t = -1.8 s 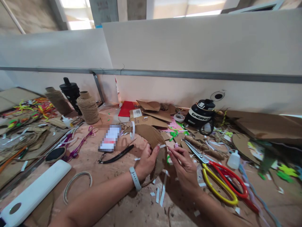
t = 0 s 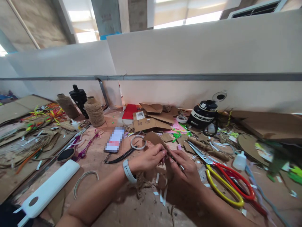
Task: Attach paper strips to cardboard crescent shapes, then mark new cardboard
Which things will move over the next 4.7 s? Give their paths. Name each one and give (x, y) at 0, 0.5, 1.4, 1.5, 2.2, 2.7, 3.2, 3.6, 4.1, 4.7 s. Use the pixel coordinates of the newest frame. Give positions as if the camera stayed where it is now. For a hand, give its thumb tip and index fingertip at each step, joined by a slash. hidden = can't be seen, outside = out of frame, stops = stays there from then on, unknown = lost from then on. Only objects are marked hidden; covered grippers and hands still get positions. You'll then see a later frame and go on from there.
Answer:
cardboard crescent: (159, 141) (158, 142) (158, 142) (158, 142) (159, 142) (159, 142) (165, 145) (166, 141) stops
left hand: (167, 151)/(163, 157) (165, 154)/(161, 158) (165, 154)/(162, 158) (166, 155)/(162, 157) (165, 155)/(163, 157) (165, 156)/(163, 158) (159, 148)/(157, 155) (169, 152)/(164, 150) (166, 157)/(161, 156) (165, 158)/(162, 157)
right hand: (171, 159)/(164, 151) (169, 161)/(162, 153) (169, 161)/(163, 156) (169, 161)/(163, 158) (168, 161)/(163, 160) (168, 161)/(162, 157) (174, 151)/(170, 148) (174, 149)/(170, 146) (170, 154)/(169, 156) (169, 153)/(169, 155)

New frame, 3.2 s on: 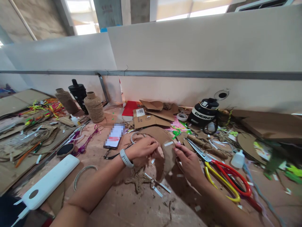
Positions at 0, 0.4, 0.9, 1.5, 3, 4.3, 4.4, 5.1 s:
left hand: (159, 145)/(157, 152) (169, 149)/(164, 147) (165, 154)/(161, 153) (164, 155)/(162, 154) (166, 155)/(164, 154) (169, 150)/(166, 151) stops
right hand: (174, 148)/(170, 146) (174, 147)/(170, 143) (169, 151)/(169, 153) (169, 150)/(169, 152) (168, 150)/(169, 153) (171, 146)/(172, 151) stops

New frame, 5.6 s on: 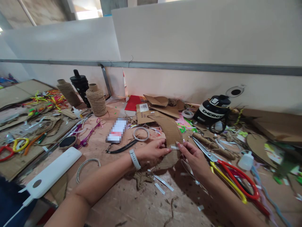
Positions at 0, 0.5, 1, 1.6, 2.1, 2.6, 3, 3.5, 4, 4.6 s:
left hand: (175, 151)/(174, 148) (177, 149)/(175, 148) (177, 150)/(170, 151) (173, 151)/(172, 152) (172, 151)/(168, 153) (172, 143)/(167, 151) (169, 138)/(169, 143) (173, 141)/(167, 144) (173, 142)/(168, 145) (172, 143)/(170, 144)
right hand: (178, 145)/(179, 151) (177, 145)/(178, 151) (179, 143)/(178, 147) (177, 146)/(173, 146) (176, 147)/(173, 149) (175, 147)/(172, 150) (177, 147)/(173, 146) (179, 149)/(173, 149) (179, 148)/(176, 158) (179, 149)/(174, 157)

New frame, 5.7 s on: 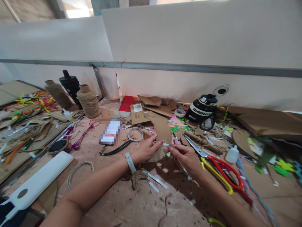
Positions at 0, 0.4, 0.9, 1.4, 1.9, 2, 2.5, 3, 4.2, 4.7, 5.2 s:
cardboard crescent: (163, 133) (162, 133) (161, 135) (159, 135) (158, 137) stops
left hand: (164, 142)/(162, 144) (163, 140)/(158, 141) (164, 144)/(163, 147) (164, 147)/(161, 151) (161, 147)/(161, 152) (161, 146)/(160, 151) (162, 149)/(160, 153) (162, 149)/(160, 154) (163, 150)/(160, 154) (162, 150)/(160, 155) (165, 150)/(163, 153)
right hand: (168, 147)/(166, 152) (165, 150)/(163, 149) (166, 151)/(162, 149) (166, 154)/(162, 152) (165, 153)/(161, 152) (165, 153)/(161, 152) (166, 148)/(165, 155) (167, 149)/(165, 155) stops

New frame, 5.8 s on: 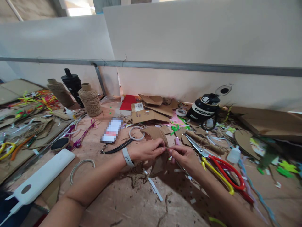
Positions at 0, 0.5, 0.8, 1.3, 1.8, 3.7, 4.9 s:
cardboard crescent: (159, 137) (159, 137) (158, 137) (161, 140) (170, 135) (155, 135) (157, 127)
twine-wrapped star: (136, 170) (136, 170) (136, 170) (136, 170) (133, 172) (126, 178) (122, 176)
left hand: (165, 149)/(164, 151) (166, 149)/(164, 151) (164, 152)/(161, 151) (158, 148)/(155, 148) (148, 138)/(148, 140) (154, 136)/(150, 136) (150, 129)/(147, 130)
right hand: (168, 150)/(168, 157) (168, 150)/(170, 159) (167, 152)/(167, 161) (168, 150)/(169, 158) (181, 140)/(180, 143) (177, 202)/(174, 191) (252, 170)/(250, 170)

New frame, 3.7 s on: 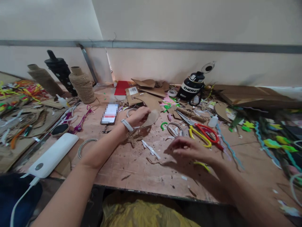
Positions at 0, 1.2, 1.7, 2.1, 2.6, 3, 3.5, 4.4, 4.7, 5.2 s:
cardboard crescent: (152, 110) (153, 102) (158, 102) (162, 102) (161, 101) (163, 98) (164, 99) (167, 101) stops
twine-wrapped star: (132, 139) (128, 135) hidden hidden hidden (140, 135) stops
left hand: (151, 112)/(147, 112) (147, 104)/(144, 106) (154, 109)/(153, 108) (160, 110)/(159, 107) (163, 109)/(159, 105) (166, 107)/(164, 103) (165, 111)/(162, 104) (164, 121)/(166, 108) (168, 120)/(171, 108) (168, 118)/(167, 104)
right hand: (172, 154)/(170, 149) (224, 119)/(222, 122) (183, 111)/(179, 110) (175, 111)/(171, 109) (170, 118)/(167, 118) (167, 121)/(166, 123) (167, 120)/(167, 126) (168, 123)/(169, 129) (167, 123)/(168, 129) (170, 121)/(170, 122)

